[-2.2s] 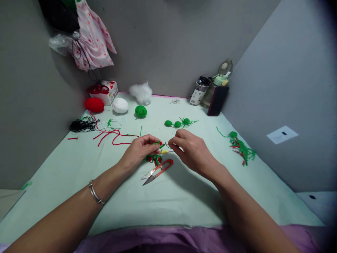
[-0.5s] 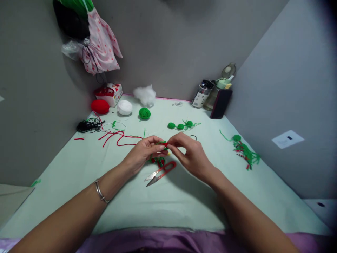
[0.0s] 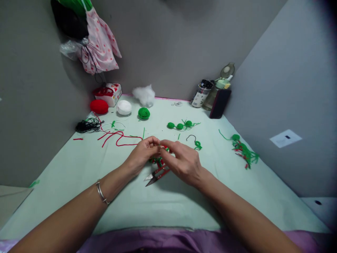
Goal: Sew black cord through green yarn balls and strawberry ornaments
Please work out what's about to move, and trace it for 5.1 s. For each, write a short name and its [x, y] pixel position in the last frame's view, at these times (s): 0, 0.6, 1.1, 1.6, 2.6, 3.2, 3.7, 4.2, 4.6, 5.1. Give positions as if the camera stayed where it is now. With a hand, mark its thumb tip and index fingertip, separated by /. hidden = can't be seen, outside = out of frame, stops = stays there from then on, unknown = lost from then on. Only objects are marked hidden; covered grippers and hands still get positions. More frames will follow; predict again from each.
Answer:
orange-handled thread snips: [158, 175] [158, 175] [158, 175] [158, 175] [169, 142] stops
red and green crocheted fruit ornament: [165, 149] [160, 144] [158, 142] [157, 140] [157, 139] [157, 139] [156, 139] stops
short black cord piece: hidden hidden [175, 142] [164, 133] [164, 133] [164, 133] [165, 133] [164, 134] [165, 146] [164, 145]
left hand: [167, 147]/[161, 147] [160, 143]/[155, 142] [160, 140]/[158, 137] [159, 140]/[153, 138] [156, 137]/[154, 136] [157, 137]/[154, 137] [155, 137]/[153, 137] [155, 137]/[155, 137] stops
right hand: [167, 153]/[160, 154] [159, 160]/[157, 167] [182, 130]/[182, 125] [164, 174]/[160, 175] [170, 143]/[171, 147] [169, 143]/[170, 147] [168, 143]/[170, 143] [168, 142]/[170, 143] [168, 143]/[169, 147] [169, 142]/[169, 147]

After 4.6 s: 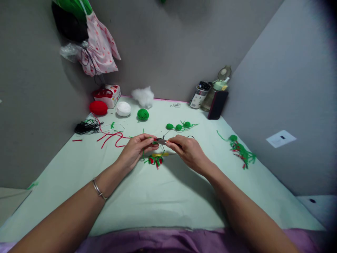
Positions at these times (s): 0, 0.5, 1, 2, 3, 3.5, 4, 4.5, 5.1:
orange-handled thread snips: [166, 143] [166, 142] [167, 156] [164, 175] stops
red and green crocheted fruit ornament: [155, 142] [156, 142] [155, 140] [145, 171] stops
short black cord piece: [164, 147] [162, 146] [163, 140] [159, 136] [164, 136] [47, 153] [36, 173] stops
tangled black cord bundle: [87, 127] [87, 127] [87, 127] [87, 127] [87, 127] [87, 127] [92, 127] [93, 126] [118, 129]
sewing needle: hidden hidden hidden [164, 130] [192, 122] [192, 127] hidden hidden hidden
left hand: [156, 139]/[156, 139] [154, 139]/[155, 139] [154, 138]/[153, 137] [152, 147]/[151, 151] [152, 139]/[151, 141] [82, 115]/[83, 116] [96, 123]/[91, 124] [97, 118]/[95, 120] [120, 117]/[118, 120]
right hand: [167, 143]/[168, 148] [167, 142]/[168, 148] [166, 156]/[165, 160] [169, 133]/[166, 134] [197, 120]/[196, 120] [195, 123]/[193, 123] [172, 136]/[169, 137] [147, 129]/[144, 132] [119, 114]/[122, 116]

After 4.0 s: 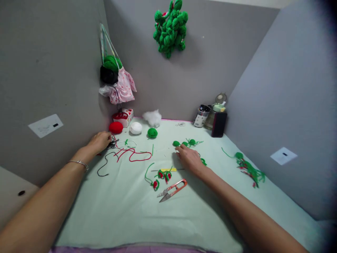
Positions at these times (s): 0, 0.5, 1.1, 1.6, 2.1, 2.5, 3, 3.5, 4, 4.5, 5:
tangled black cord bundle: [111, 143] [112, 142] [134, 144] [130, 146] [130, 145] [131, 146] [131, 144] [135, 147] [135, 146] [124, 154] [120, 149]
left hand: [115, 140]/[111, 140] [116, 136]/[114, 137] [138, 135]/[135, 137] [144, 130]/[144, 133] [143, 131]/[141, 133] [144, 131]/[142, 134] [140, 127]/[138, 129] [148, 131]/[145, 134] [144, 134]/[138, 137] [136, 147]/[134, 148] [127, 138]/[127, 139]
right hand: [179, 152]/[176, 153] [157, 145]/[155, 148] [136, 133]/[138, 134] [147, 125]/[148, 129] [148, 132]/[147, 133] [145, 131]/[147, 133] [149, 131]/[151, 131] [146, 134]/[149, 137] [158, 129]/[159, 131] [198, 109]/[203, 113] [212, 111]/[210, 116]

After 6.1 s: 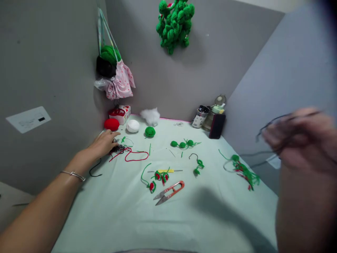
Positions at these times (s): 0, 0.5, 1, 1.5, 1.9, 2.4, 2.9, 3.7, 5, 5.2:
orange-handled thread snips: [170, 193] [170, 193] [170, 193] [170, 193] [170, 193] [170, 193] [170, 192] [178, 162] stops
left hand: [119, 141]/[120, 139] [180, 158]/[177, 155] [149, 133]/[146, 125] [181, 165]/[177, 168] [182, 173]/[177, 177] [183, 168]/[181, 171] [156, 143]/[152, 146] [164, 149]/[166, 144] [171, 159]/[171, 143] [172, 162]/[173, 145]

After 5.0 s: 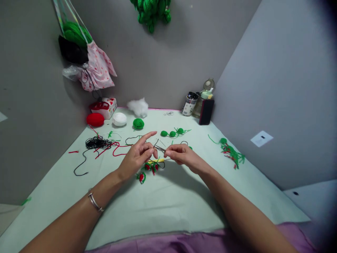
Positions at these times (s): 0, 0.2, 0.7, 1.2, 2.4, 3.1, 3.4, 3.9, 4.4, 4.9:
orange-handled thread snips: [165, 151] [165, 152] [166, 166] [167, 200] stops
left hand: [156, 149]/[157, 133] [158, 151]/[159, 135] [157, 150]/[159, 136] [162, 156]/[164, 141] [153, 144]/[157, 147] [160, 152]/[163, 153] [156, 150]/[162, 144] [158, 152]/[163, 144] stops
right hand: [165, 152]/[166, 158] [164, 153]/[166, 160] [167, 174]/[165, 174] [162, 153]/[162, 155] [161, 142]/[158, 142] [163, 148]/[164, 149] [164, 153]/[160, 157] [163, 153]/[158, 153] stops

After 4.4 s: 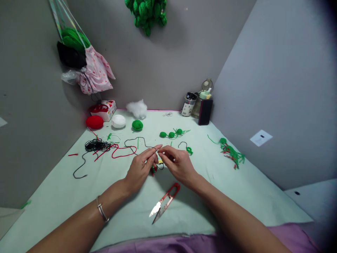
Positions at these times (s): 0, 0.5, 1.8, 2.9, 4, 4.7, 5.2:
sewing needle: [157, 151] [157, 151] [159, 151] [159, 150] [164, 146] [163, 149] [163, 149]
left hand: [156, 154]/[162, 147] [156, 154]/[161, 146] [155, 155]/[162, 148] [157, 153]/[158, 152] [156, 151]/[161, 153] [152, 145]/[154, 157] [152, 145]/[154, 158]
right hand: [161, 154]/[157, 155] [162, 154]/[157, 154] [161, 154]/[159, 156] [162, 152]/[160, 154] [165, 145]/[165, 146] [162, 150]/[162, 154] [162, 150]/[163, 154]

